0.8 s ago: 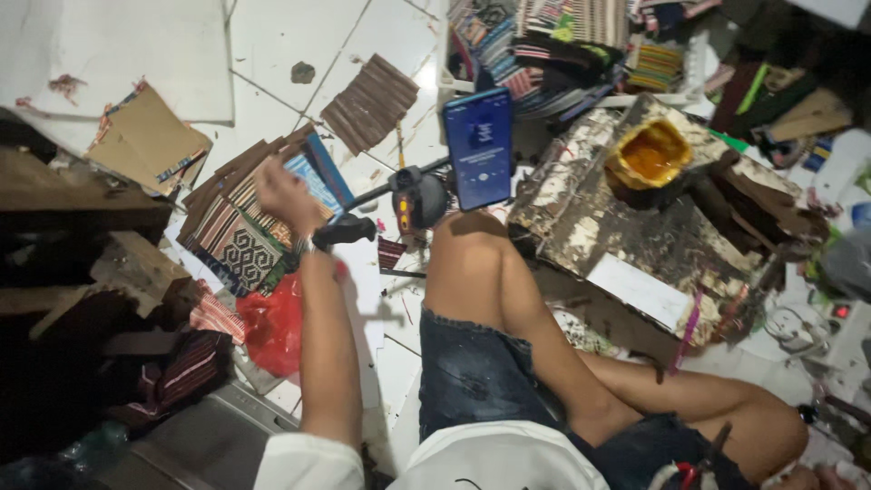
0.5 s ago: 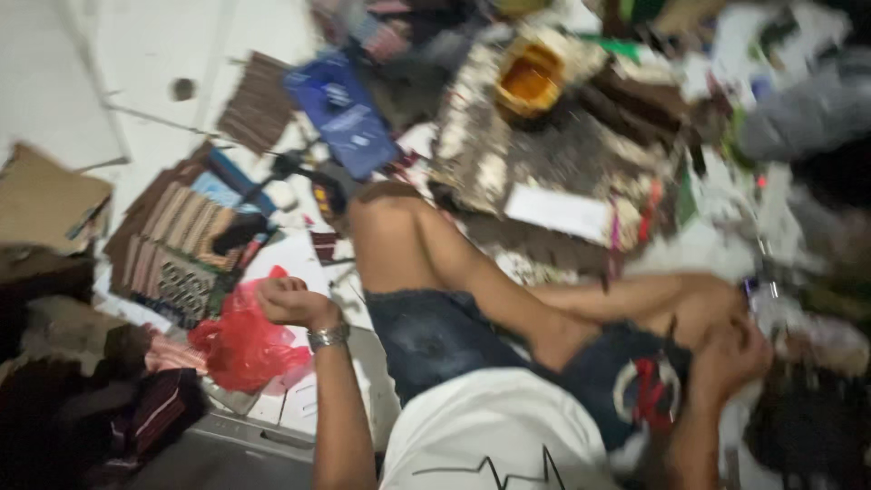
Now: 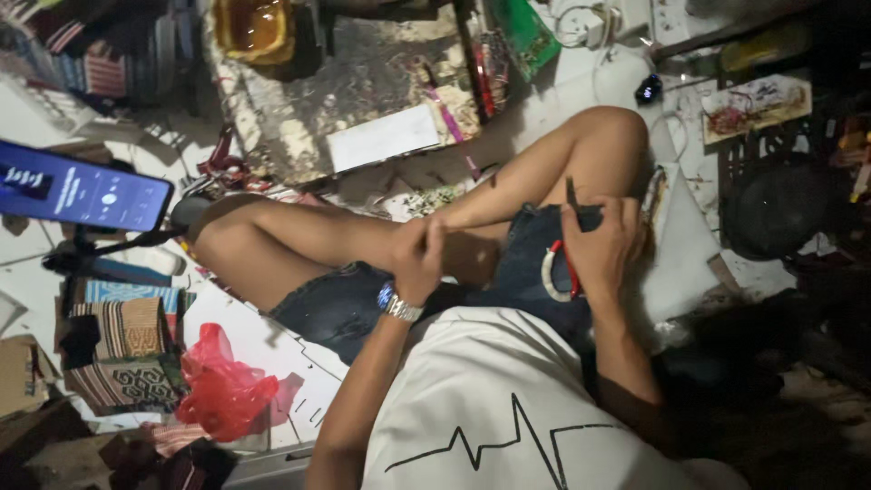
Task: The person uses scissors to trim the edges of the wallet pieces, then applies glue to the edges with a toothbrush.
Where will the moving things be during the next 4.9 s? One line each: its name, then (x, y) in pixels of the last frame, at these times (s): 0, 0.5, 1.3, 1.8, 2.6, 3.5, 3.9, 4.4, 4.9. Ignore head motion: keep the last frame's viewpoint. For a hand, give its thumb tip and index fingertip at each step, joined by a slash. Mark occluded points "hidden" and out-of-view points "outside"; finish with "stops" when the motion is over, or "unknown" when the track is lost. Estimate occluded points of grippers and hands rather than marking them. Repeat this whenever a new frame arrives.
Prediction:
left hand: (433, 219)/(437, 233) (530, 207)/(527, 217) (476, 202)/(486, 179) (424, 218)/(439, 198) (413, 210)/(418, 214) (386, 196)/(395, 215) (393, 196)/(401, 221) (391, 212)/(395, 202) (304, 284)/(308, 273)
right hand: (567, 212)/(592, 208) (581, 184)/(585, 181) (529, 177)/(509, 172) (438, 250)/(434, 202) (428, 249)/(418, 218) (422, 243)/(412, 234) (426, 240)/(422, 227) (437, 227)/(453, 248) (426, 230)/(440, 256)

